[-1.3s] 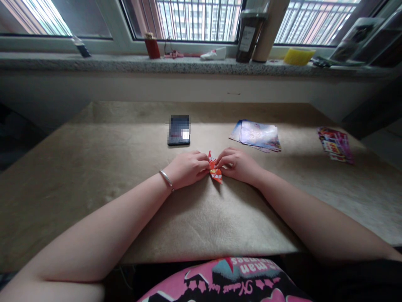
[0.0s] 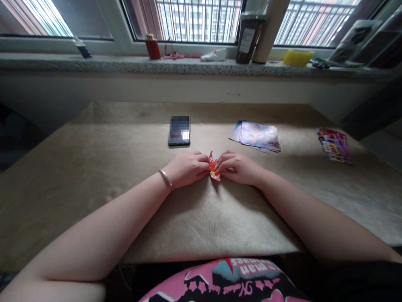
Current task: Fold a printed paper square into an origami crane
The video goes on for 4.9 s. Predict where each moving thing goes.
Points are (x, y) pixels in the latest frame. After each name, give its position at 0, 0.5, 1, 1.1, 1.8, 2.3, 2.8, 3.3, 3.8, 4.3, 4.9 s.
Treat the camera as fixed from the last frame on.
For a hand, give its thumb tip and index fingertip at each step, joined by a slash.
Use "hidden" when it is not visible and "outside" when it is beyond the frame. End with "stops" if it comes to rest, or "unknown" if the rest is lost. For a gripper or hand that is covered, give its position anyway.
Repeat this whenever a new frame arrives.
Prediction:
right hand: (218, 174)/(215, 177) (216, 167)/(215, 170) (219, 170)/(218, 169) (219, 169)/(218, 169) (217, 162)/(217, 166) (217, 162)/(219, 165) (218, 163)/(221, 165) (217, 162)/(217, 156) (216, 163)/(215, 161) (217, 166)/(217, 166) (219, 167)/(216, 169)

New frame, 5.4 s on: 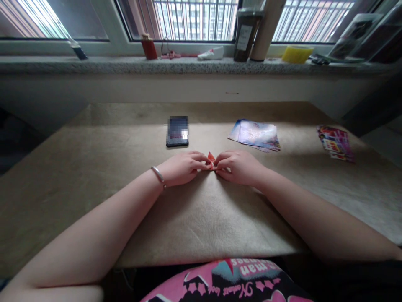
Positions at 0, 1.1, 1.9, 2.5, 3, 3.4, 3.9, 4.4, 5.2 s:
left hand: (198, 168)/(213, 171) (208, 170)/(213, 169) (209, 167)/(207, 168) (208, 165)/(208, 166) (207, 166)/(209, 166) (208, 166)/(211, 165) (210, 168)/(208, 170) (211, 168)/(206, 169) (203, 166)/(199, 167)
right hand: (218, 171)/(216, 174) (219, 165)/(216, 167) (216, 165)/(216, 167) (215, 164)/(216, 166) (216, 165)/(214, 163) (216, 168)/(216, 168) (215, 168)/(217, 170) (216, 168)/(218, 171) (219, 166)/(221, 167)

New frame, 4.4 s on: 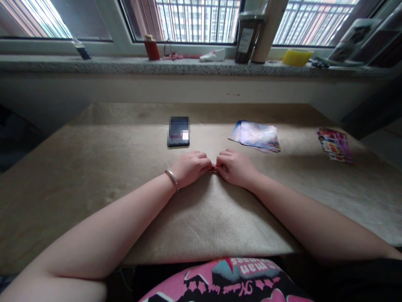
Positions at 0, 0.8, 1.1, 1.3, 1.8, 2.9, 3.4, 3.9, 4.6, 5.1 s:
left hand: (212, 167)/(207, 169) (205, 165)/(201, 166) (204, 165)/(201, 167) (206, 166)/(205, 165) (210, 172)/(210, 171) (207, 166)/(209, 166) (210, 167)/(209, 168) (209, 168)/(211, 169) (208, 169)/(207, 167) (211, 166)/(209, 165)

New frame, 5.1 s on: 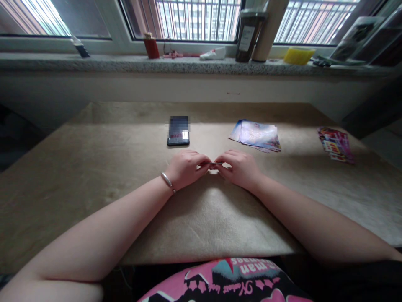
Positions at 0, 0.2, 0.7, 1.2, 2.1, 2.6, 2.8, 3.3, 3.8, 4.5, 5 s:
red printed origami paper: (213, 164) (213, 163) (212, 160) (211, 155) (211, 154) (212, 157) (212, 157) (214, 160) (211, 161) (211, 165) (211, 167)
left hand: (212, 165)/(209, 165) (210, 162)/(210, 163) (206, 156)/(204, 159) (211, 159)/(212, 160) (210, 161)/(210, 163) (211, 164)/(212, 166) (211, 164)/(210, 165) (210, 162)/(214, 160) (211, 166)/(216, 154) (214, 164)/(209, 162) (216, 167)/(210, 164)

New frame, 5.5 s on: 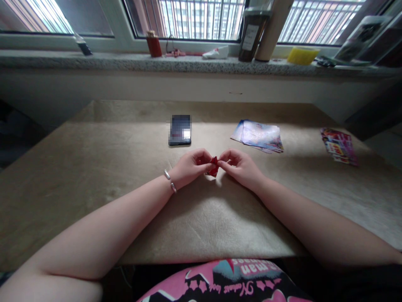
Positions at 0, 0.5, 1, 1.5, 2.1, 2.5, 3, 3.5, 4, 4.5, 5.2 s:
left hand: (218, 167)/(211, 164) (219, 169)/(214, 165) (219, 169)/(214, 166) (217, 167)/(213, 161) (223, 171)/(217, 169) (222, 171)/(217, 172) (220, 175)/(216, 174) (222, 173)/(217, 175) (222, 169)/(217, 170) (221, 165)/(216, 169) (222, 163)/(215, 168)
right hand: (217, 163)/(218, 163) (217, 163)/(219, 164) (218, 165)/(220, 165) (219, 164)/(221, 164) (219, 166)/(220, 166) (217, 167)/(219, 166) (218, 169)/(217, 168) (222, 171)/(221, 171) (222, 167)/(221, 169) stops

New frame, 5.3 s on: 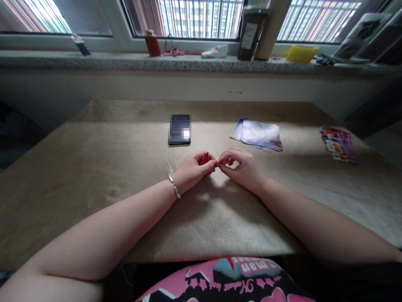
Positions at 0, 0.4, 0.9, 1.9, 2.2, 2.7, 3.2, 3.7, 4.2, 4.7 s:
red printed origami paper: (208, 163) (208, 162) (208, 162) (208, 161) (209, 161) (211, 160) (215, 158) (214, 155) stops
left hand: (221, 162)/(214, 167) (219, 164)/(214, 168) (218, 164)/(214, 168) (220, 161)/(215, 163) (219, 162)/(215, 162) (220, 159)/(216, 158) (220, 161)/(216, 156) (221, 163)/(216, 157) (222, 162)/(217, 156) (221, 164)/(216, 160)

